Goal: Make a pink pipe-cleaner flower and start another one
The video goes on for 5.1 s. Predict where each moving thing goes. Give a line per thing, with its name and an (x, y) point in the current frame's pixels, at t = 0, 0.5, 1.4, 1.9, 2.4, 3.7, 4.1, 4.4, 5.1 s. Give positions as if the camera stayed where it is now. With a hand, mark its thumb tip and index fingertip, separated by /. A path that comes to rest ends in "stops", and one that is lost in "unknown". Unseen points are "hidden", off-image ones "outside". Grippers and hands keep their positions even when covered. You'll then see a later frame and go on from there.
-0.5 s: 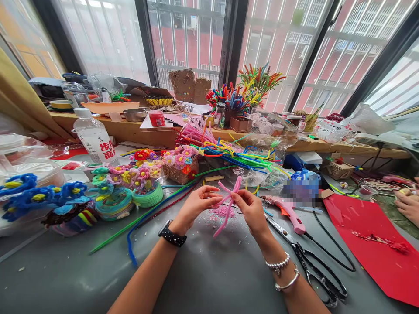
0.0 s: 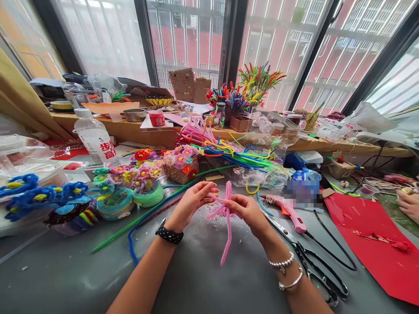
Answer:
pink pipe-cleaner bundle: (227, 206) (223, 208) (215, 185) (224, 203) (225, 205) (228, 212) (229, 207) (226, 199) (226, 198)
left hand: (216, 187)/(217, 188) (223, 197)/(221, 189) (213, 186)/(214, 184) (226, 200)/(228, 204) (226, 201)/(228, 204) (231, 211)/(228, 220) (229, 204)/(227, 214) (226, 196)/(226, 200) (224, 199)/(224, 190)
right hand: (226, 202)/(226, 208) (222, 207)/(224, 213) (237, 194)/(235, 196) (233, 198)/(231, 200) (233, 197)/(232, 201) (231, 200)/(226, 203) (233, 197)/(233, 199) (234, 195)/(234, 195) (229, 201)/(228, 201)

